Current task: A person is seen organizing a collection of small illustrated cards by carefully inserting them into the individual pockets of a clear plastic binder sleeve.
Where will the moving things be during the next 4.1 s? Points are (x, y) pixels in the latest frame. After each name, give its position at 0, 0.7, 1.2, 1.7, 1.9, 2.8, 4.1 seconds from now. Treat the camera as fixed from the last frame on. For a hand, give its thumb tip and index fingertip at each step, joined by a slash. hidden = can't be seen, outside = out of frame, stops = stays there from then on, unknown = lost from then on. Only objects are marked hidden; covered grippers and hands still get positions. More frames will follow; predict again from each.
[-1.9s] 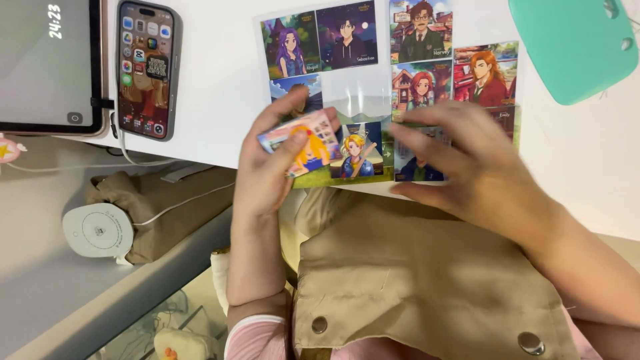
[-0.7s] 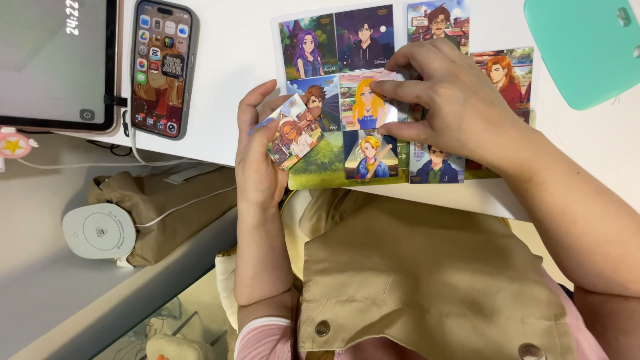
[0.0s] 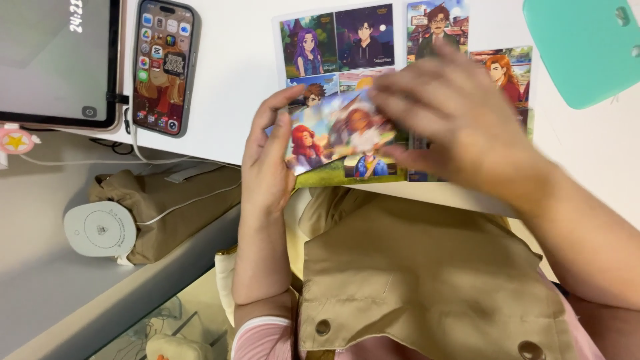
girl in white with glasses card: (360, 124) (502, 9) (537, 2) outside (502, 7) (503, 8) hidden
red-haired girl card: (311, 143) (316, 136) (300, 130) (283, 136) (282, 137) (317, 162) hidden
large teal plastic scraper: (585, 45) (585, 45) (585, 45) (585, 45) (585, 45) (585, 45) outside
left hand: (286, 113)/(299, 93) (297, 106)/(297, 79) (281, 101)/(276, 75) (265, 103)/(262, 75) (262, 105)/(258, 79) (326, 138)/(290, 105) (496, 66)/outside
right hand: (380, 139)/(378, 92) (516, 48)/outside (542, 44)/outside (528, 30)/outside (513, 44)/outside (487, 84)/(488, 33) outside

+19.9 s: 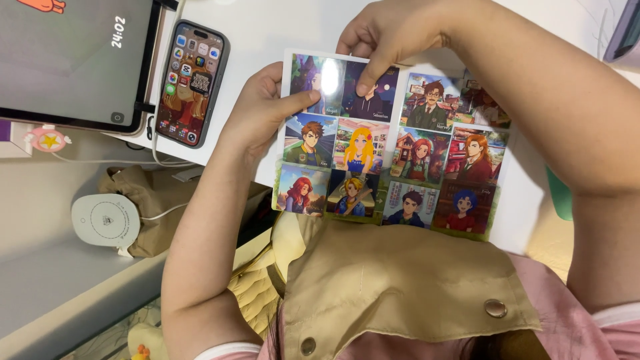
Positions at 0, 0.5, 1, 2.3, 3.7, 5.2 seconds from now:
left hand: (319, 95)/(314, 77) (318, 93)/(312, 80) (316, 88)/(314, 78) (312, 79)/(313, 76) (329, 107)/(314, 69) (320, 91)/(309, 64)
right hand: (360, 96)/(344, 81) (353, 92)/(345, 85) (354, 95)/(346, 85) (327, 81)/(326, 73) (360, 101)/(342, 77) (350, 89)/(340, 77)

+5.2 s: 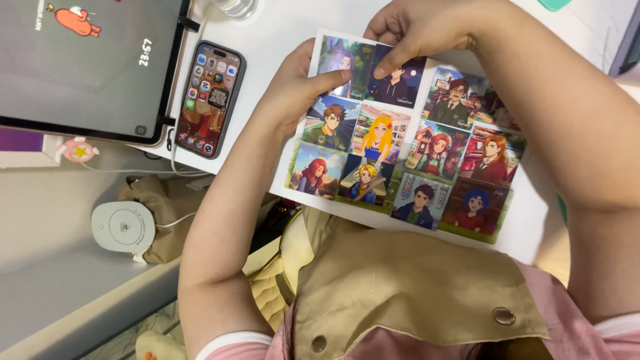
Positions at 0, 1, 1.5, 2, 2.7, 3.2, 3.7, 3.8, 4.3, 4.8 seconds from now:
left hand: (348, 74)/(340, 48) (347, 67)/(340, 60) (348, 67)/(342, 57) (344, 64)/(344, 57) (348, 64)/(342, 60) (347, 62)/(343, 56) (349, 70)/(342, 58) (349, 72)/(343, 58) (348, 62)/(344, 57) (342, 61)/(341, 54)

